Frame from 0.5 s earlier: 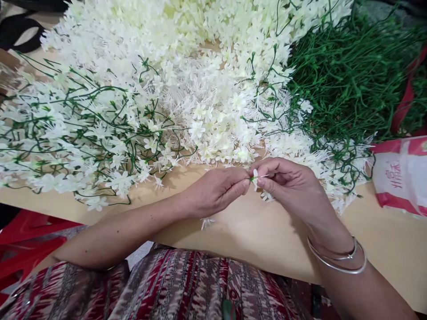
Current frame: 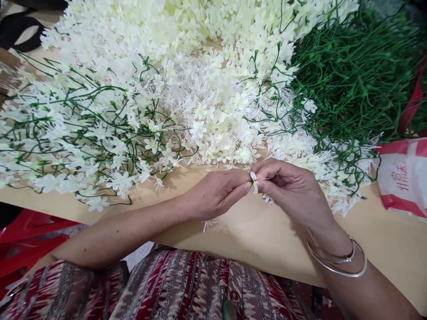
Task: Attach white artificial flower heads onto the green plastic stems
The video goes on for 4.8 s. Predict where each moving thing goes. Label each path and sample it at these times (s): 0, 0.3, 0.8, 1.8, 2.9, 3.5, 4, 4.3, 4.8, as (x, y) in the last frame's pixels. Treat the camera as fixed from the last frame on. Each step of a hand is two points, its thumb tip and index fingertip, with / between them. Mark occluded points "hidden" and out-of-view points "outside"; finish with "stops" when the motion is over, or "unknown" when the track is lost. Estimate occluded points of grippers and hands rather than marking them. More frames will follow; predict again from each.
green stem with white flowers: (244, 182) (235, 190) (183, 142) hidden hidden hidden hidden hidden hidden
small white flower head: hidden hidden hidden hidden (272, 161) (254, 172) (252, 170) (258, 170) (258, 174)
small white flower piece: hidden hidden hidden hidden (241, 160) (246, 165) (250, 169) hidden hidden
left hand: (254, 188)/(241, 199) (253, 183)/(243, 200) (167, 105)/(208, 107) (222, 172)/(219, 168) (251, 164)/(240, 159) (256, 167)/(249, 168) (252, 174)/(258, 171) (251, 178)/(258, 172) (251, 186)/(260, 173)
right hand: (252, 181)/(257, 186) (258, 183)/(261, 179) (273, 169)/(266, 165) (253, 171)/(249, 176) (267, 167)/(265, 159) (262, 180)/(262, 181) (255, 178)/(251, 179) (255, 176)/(258, 180) (256, 175)/(261, 179)

